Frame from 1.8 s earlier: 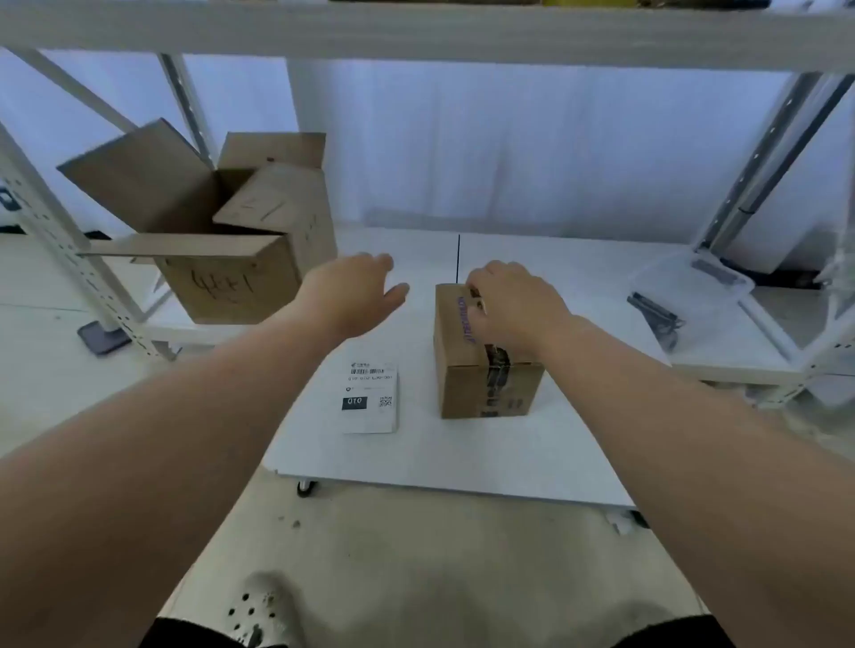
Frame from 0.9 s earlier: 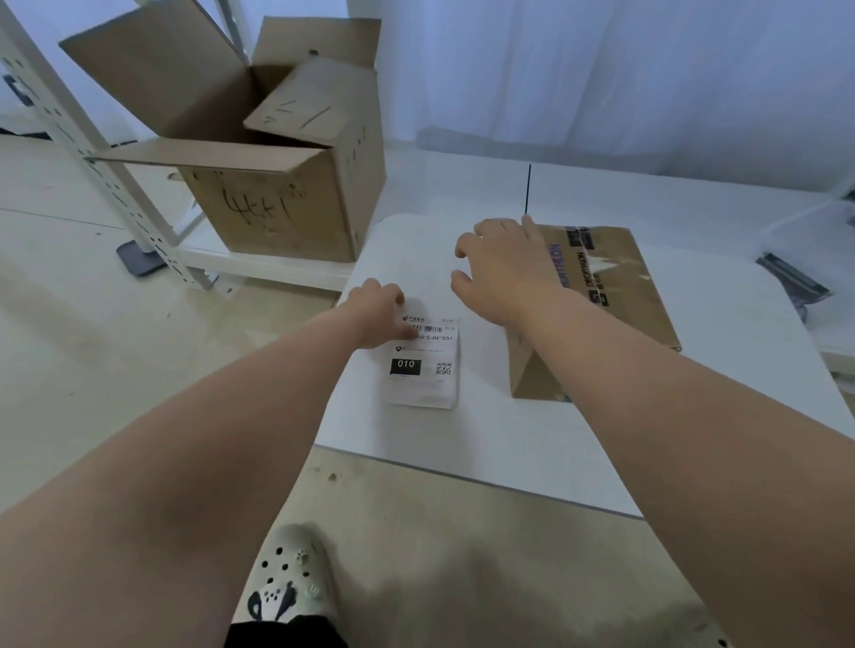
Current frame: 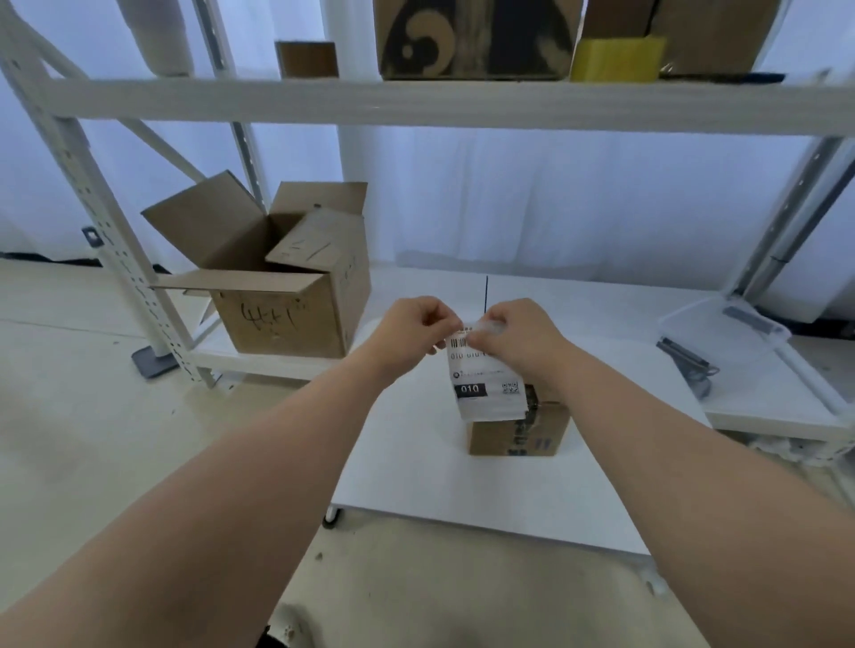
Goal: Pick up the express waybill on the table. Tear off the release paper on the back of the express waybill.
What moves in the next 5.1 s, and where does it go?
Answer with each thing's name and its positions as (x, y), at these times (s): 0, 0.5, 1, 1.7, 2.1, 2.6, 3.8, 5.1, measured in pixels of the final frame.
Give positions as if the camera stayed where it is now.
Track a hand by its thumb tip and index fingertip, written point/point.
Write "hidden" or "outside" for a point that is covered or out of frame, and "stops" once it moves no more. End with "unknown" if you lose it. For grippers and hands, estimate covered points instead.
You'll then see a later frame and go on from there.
white printed express waybill: (486, 374) (528, 364) (508, 332) (494, 338) (500, 340) (500, 305) (490, 302) (491, 339)
left hand: (457, 322)/(456, 329) (492, 317)/(486, 334) (477, 312)/(478, 320) (489, 312)/(492, 317) (488, 309)/(493, 316) (490, 296)/(489, 298) (484, 302)/(480, 313) (478, 311)/(469, 297)
right hand: (463, 334)/(476, 339) (520, 314)/(524, 329) (503, 308)/(508, 304) (495, 313)/(489, 310) (491, 310)/(488, 310) (496, 300)/(491, 307) (490, 307)/(483, 298) (498, 310)/(499, 287)

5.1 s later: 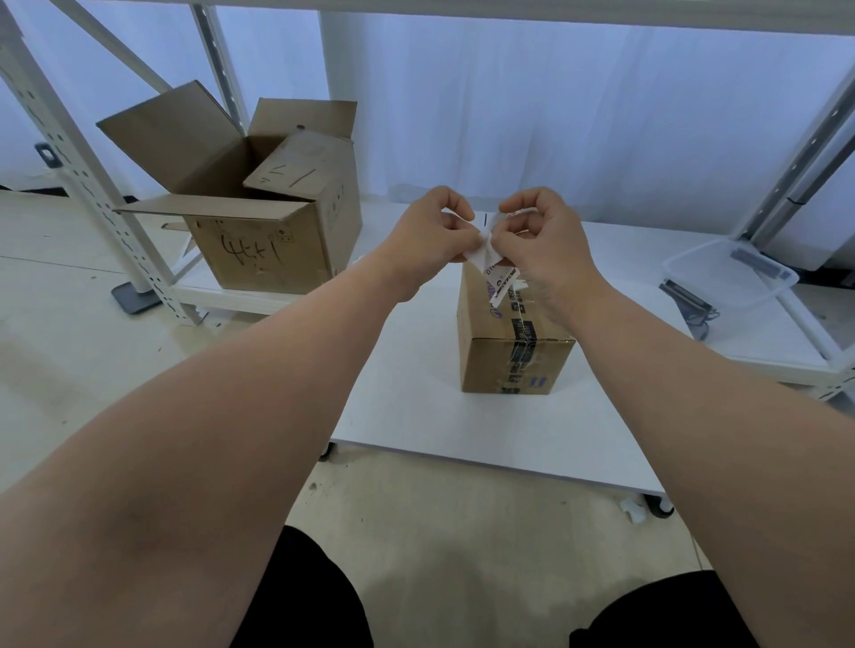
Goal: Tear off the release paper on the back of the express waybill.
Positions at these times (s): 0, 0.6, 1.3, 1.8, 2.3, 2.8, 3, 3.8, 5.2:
white printed express waybill: (492, 263) (491, 262) (485, 265) (477, 267) (479, 251) (485, 223) (485, 230) (483, 256) (486, 261)
left hand: (477, 238)/(468, 221) (483, 227)/(483, 236) (488, 236)/(485, 239) (482, 238)/(469, 213) (490, 217)/(472, 204) (483, 199)/(480, 204) (489, 205)/(484, 210) (469, 203)/(460, 188) (465, 205)/(469, 222)
right hand: (500, 236)/(502, 210) (503, 243)/(500, 195) (487, 222)/(485, 234) (489, 235)/(488, 238) (485, 227)/(479, 227) (496, 199)/(492, 191) (497, 196)/(495, 202) (512, 221)/(492, 201) (503, 208)/(515, 200)

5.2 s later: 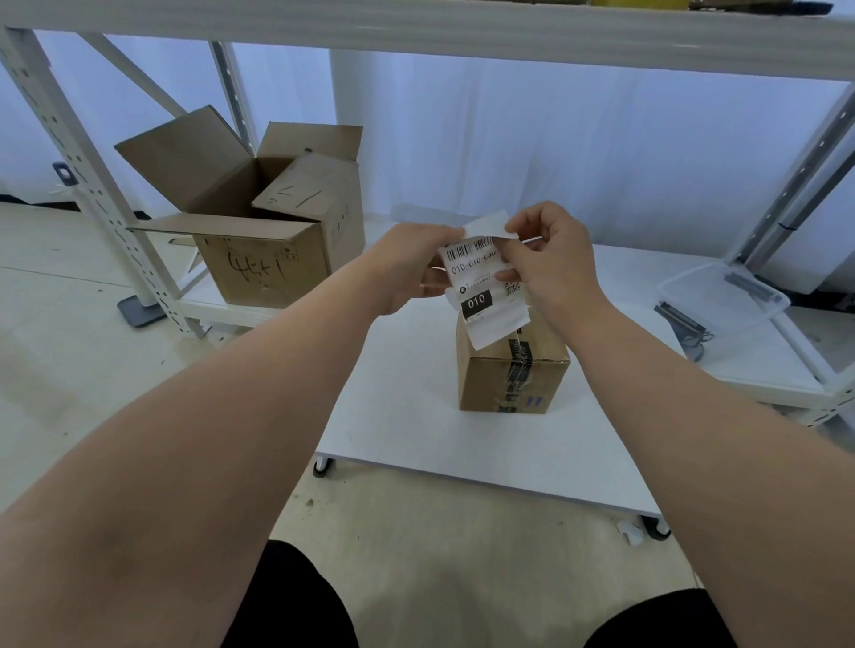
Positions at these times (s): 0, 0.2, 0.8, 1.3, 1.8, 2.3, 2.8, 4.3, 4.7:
white printed express waybill: (484, 285) (487, 276) (493, 268) (489, 260) (491, 257) (494, 265) (498, 252) (518, 240) (488, 239)
translucent release paper: hidden hidden hidden (472, 273) (475, 264) (464, 273) (453, 258) (428, 237) (384, 271)
left hand: (464, 232)/(467, 248) (464, 193)/(475, 247) (480, 252)/(471, 255) (475, 250)/(467, 243) (471, 246)/(466, 245) (483, 231)/(473, 228) (466, 225)/(459, 229) (432, 251)/(427, 247) (377, 283)/(374, 298)
right hand: (500, 235)/(511, 229) (509, 225)/(522, 223) (495, 241)/(499, 227) (492, 239)/(491, 246) (507, 236)/(493, 233) (502, 239)/(498, 240) (516, 232)/(522, 235) (550, 214)/(541, 222) (505, 210)/(508, 216)

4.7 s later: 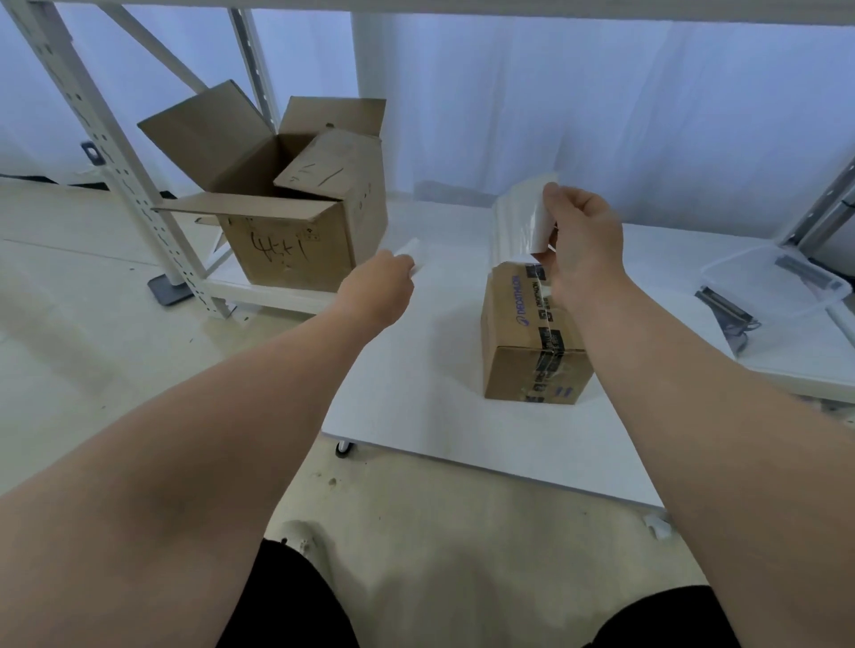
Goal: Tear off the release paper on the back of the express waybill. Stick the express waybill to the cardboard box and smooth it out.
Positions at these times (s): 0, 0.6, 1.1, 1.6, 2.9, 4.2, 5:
white printed express waybill: (521, 220) (500, 258) (506, 249) (524, 247) (587, 243) (565, 274) (534, 311)
translucent release paper: (409, 254) (414, 305) (419, 346) stops
small taped cardboard box: (533, 335) (533, 335) (533, 335) (533, 335) (526, 328) (522, 364) (523, 369)
left hand: (401, 266)/(397, 282) (437, 350)/(416, 334) (513, 256)/(485, 222) (489, 242)/(477, 240) (555, 305)/(505, 298) (507, 328)/(469, 313) (509, 286)/(491, 295)
right hand: (541, 188)/(544, 195) (511, 221)/(507, 216) (524, 202)/(505, 222) (535, 225)/(527, 227) (602, 268)/(592, 272) (589, 296)/(574, 297) (563, 312)/(556, 311)

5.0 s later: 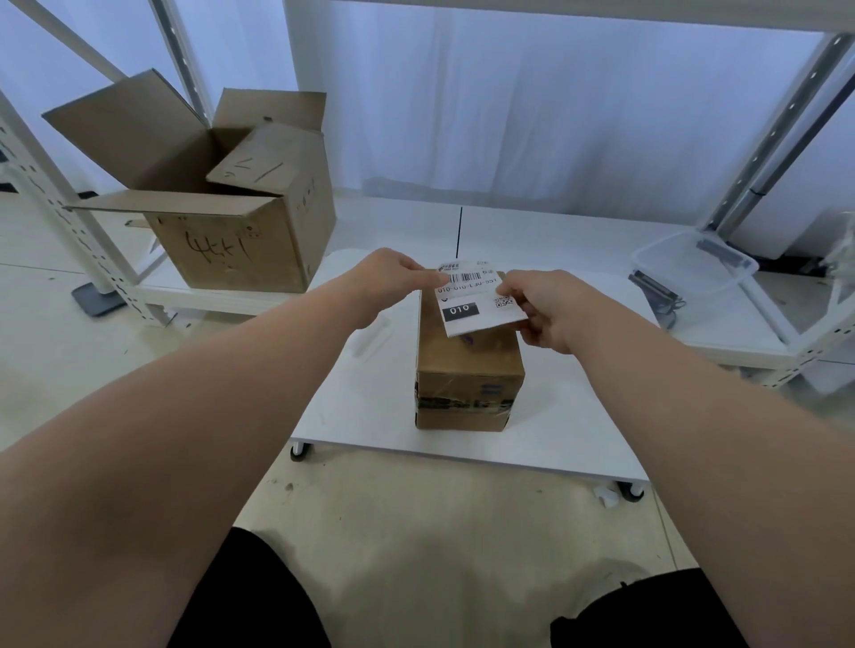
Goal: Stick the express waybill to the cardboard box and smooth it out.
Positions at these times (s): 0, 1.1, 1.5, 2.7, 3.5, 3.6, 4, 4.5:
white printed express waybill: (474, 297) (461, 309) (475, 305) (464, 301) (466, 288) (466, 293) (470, 310) (467, 305)
left hand: (448, 273)/(433, 283) (441, 279)/(430, 281) (453, 293)/(442, 280) (433, 278)/(437, 277) (443, 282)/(442, 274) (443, 285)/(442, 274) stops
right hand: (501, 295)/(495, 295) (476, 299)/(487, 281) (485, 302)/(483, 283) (473, 296)/(473, 281) (477, 285)/(474, 268) (475, 286)/(472, 268) (484, 274)/(478, 272) (492, 282)/(479, 282)

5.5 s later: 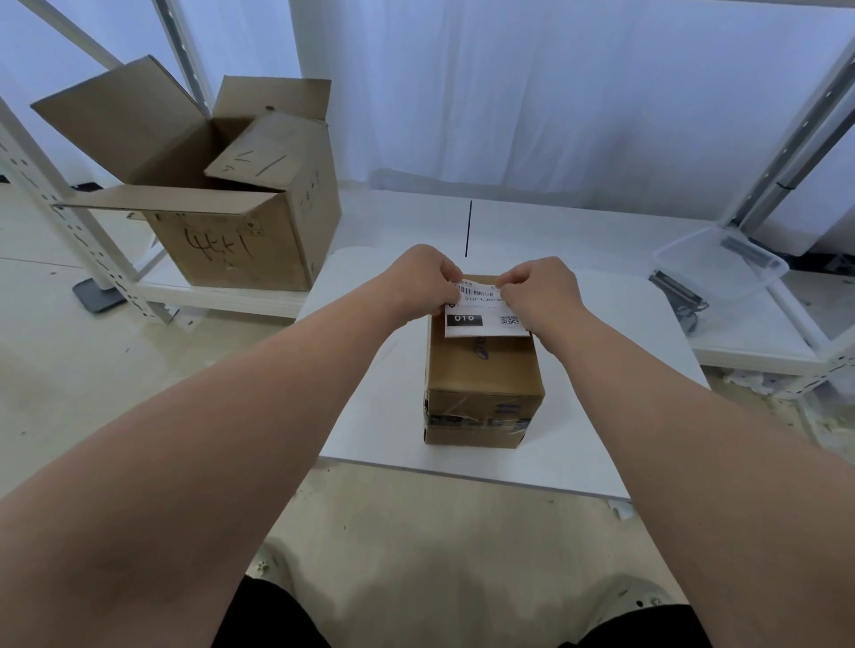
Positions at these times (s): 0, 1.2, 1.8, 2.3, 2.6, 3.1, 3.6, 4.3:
left hand: (451, 294)/(460, 281) (457, 302)/(461, 287) (455, 300)/(458, 287) (453, 302)/(460, 294) (454, 297)/(463, 294) (452, 282)/(451, 297) (443, 283)/(458, 281) (433, 308)/(455, 296)
right hand: (513, 282)/(494, 283) (510, 289)/(493, 286) (509, 286)/(494, 288) (509, 286)/(494, 291) (507, 285)/(492, 293) (510, 289)/(505, 297) stops

